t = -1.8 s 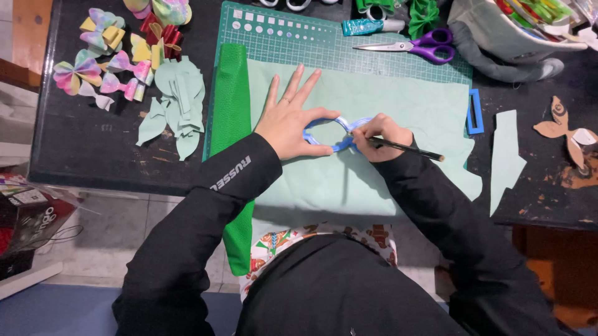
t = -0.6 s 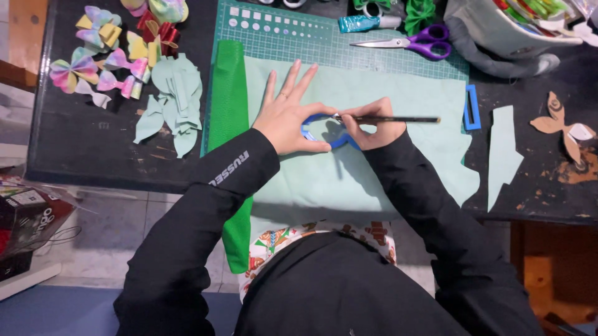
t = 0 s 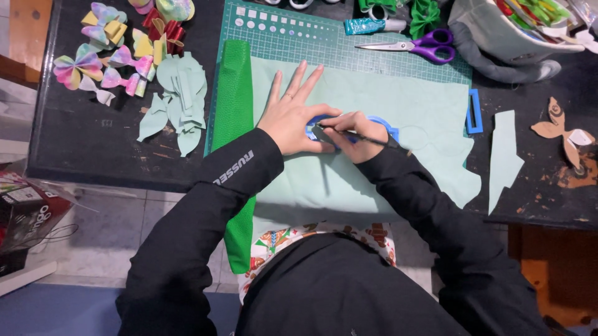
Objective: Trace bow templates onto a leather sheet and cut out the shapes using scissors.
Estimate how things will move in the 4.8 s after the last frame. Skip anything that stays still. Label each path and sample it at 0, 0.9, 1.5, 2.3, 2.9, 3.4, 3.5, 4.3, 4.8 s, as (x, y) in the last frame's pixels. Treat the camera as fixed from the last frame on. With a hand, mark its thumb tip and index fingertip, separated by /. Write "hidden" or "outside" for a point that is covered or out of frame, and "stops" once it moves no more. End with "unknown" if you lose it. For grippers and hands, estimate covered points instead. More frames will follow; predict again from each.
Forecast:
black pencil: (364, 139) (403, 141) (422, 120) (409, 127) (435, 146) (435, 130) (438, 129) (410, 133) (424, 97)
left hand: (328, 152)/(335, 116) (354, 151)/(357, 116) (363, 156)/(372, 122) stops
right hand: (328, 132)/(340, 127) (377, 153)/(383, 122) (404, 124)/(400, 115) (368, 127)/(386, 123) (394, 133)/(410, 134) (396, 132)/(415, 130) (395, 130)/(412, 129) (373, 135)/(388, 131) (390, 123)/(404, 116)

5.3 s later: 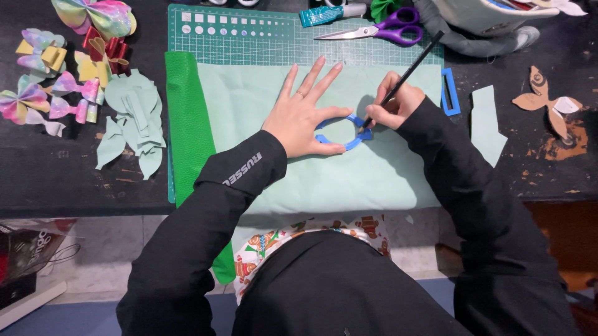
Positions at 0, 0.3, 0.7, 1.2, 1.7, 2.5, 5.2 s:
black pencil: (401, 82) (405, 84) (385, 141) (470, 159) (537, 173) hidden hidden
blue plastic bow template: (320, 133) (322, 132) (322, 129) (340, 124) (523, 127) (529, 120) (529, 120)
left hand: (343, 150)/(347, 116) (342, 149)/(347, 116) (344, 152)/(339, 84) (314, 267)/(322, 221) (319, 223)/(319, 215) (306, 231)/(299, 230) (415, 68)/(448, 18)
right hand: (369, 110)/(383, 101) (371, 116)/(382, 106) (360, 128)/(354, 104) (361, 150)/(367, 103) (520, 159)/(553, 147) (597, 29)/(579, 29) unknown

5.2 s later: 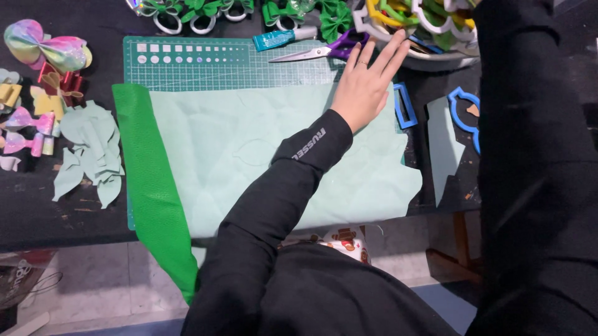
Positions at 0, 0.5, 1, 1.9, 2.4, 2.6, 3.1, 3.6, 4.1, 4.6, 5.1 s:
black pencil: hidden hidden hidden (435, 210) (440, 205) (428, 195) (407, 191) stops
small white paper bow template: hidden hidden hidden (382, 208) (387, 176) stops
left hand: (383, 86)/(406, 41) (382, 86)/(406, 40) (374, 95)/(376, 42) (362, 211)/(362, 214) (379, 180)/(367, 194) (376, 178)/(364, 193) (374, 179)/(363, 198) (375, 179)/(363, 198) (375, 180)/(359, 193) stops

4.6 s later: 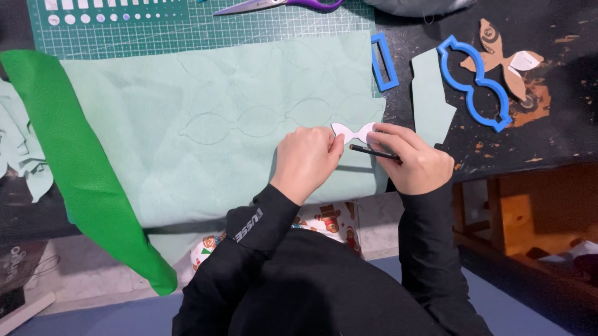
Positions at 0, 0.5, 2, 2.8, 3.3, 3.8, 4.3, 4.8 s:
black pencil: (376, 153) (378, 150) (384, 143) (383, 142) (482, 132) (460, 119) (452, 127) (427, 132)
left hand: (343, 137)/(327, 155) (342, 135)/(325, 153) (328, 151)/(332, 133) (368, 173)/(357, 140) (373, 174)/(366, 134) (369, 172)/(368, 129) (370, 172)/(366, 130) (373, 177)/(364, 137)
right hand: (376, 147)/(375, 134) (377, 149)/(378, 132) (371, 149)/(386, 126) (377, 145)/(386, 120) (463, 110)/(443, 106) (410, 113)/(432, 111) (403, 116)/(423, 118) (380, 121)/(400, 122)

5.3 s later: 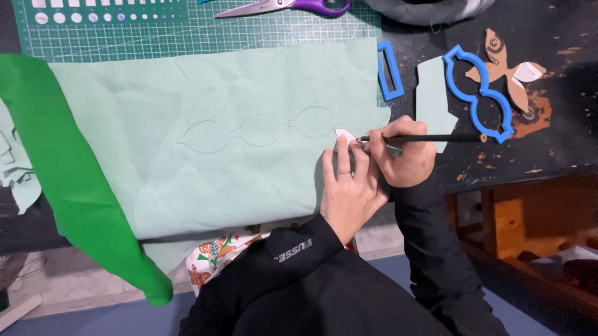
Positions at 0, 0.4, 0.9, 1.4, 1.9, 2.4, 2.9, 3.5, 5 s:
black pencil: (420, 138) (405, 129) (402, 121) (402, 120) (397, 113) (473, 128) (472, 141) (473, 137) (469, 154)
small white paper bow template: (355, 140) (351, 140) (349, 136) (349, 135) (347, 136) (355, 140) (367, 142) (367, 141) (372, 137)
left hand: (381, 182)/(365, 146) (379, 182)/(362, 144) (380, 183)/(360, 144) (380, 181)/(358, 147) (378, 184)/(360, 144) (374, 183)/(369, 141) (370, 180)/(373, 139) (370, 190)/(377, 138) (363, 161)/(381, 134)
right hand: (373, 132)/(394, 129) (359, 125)/(380, 122) (353, 122)/(370, 117) (353, 121)/(371, 116) (351, 122)/(370, 117) (428, 118)/(448, 118) (413, 133)/(432, 135) (414, 128)/(432, 131) (417, 138)/(436, 145)

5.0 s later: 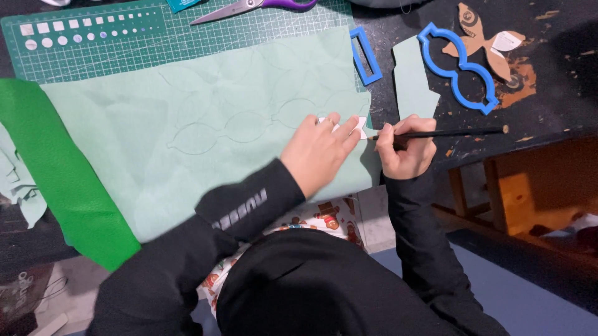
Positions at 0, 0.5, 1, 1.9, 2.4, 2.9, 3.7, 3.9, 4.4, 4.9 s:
black pencil: (437, 133) (436, 137) (413, 138) (446, 121) (429, 128) (410, 129) (382, 135) (458, 131) (375, 111) (379, 88)
small white paper bow template: (344, 128) (344, 128) (345, 131) (348, 131) (344, 128) (341, 135) (343, 134) (343, 134) (335, 132) (331, 130)
left hand: (339, 152)/(352, 124) (325, 133)/(352, 134) (323, 146)/(352, 136) (325, 144)/(356, 137) (322, 144)/(353, 135) (321, 148)/(346, 136) (321, 146)/(342, 136) (323, 148)/(345, 144) (358, 179)/(345, 143) (359, 184)/(342, 147)
right hand: (388, 125)/(405, 128) (390, 128)/(408, 124) (365, 133)/(382, 129) (393, 124)/(412, 123) (375, 127)/(393, 127) (360, 125)/(376, 126) (336, 137)/(350, 132) (396, 119)/(408, 125) (367, 107)/(384, 101) (338, 107)/(353, 99)

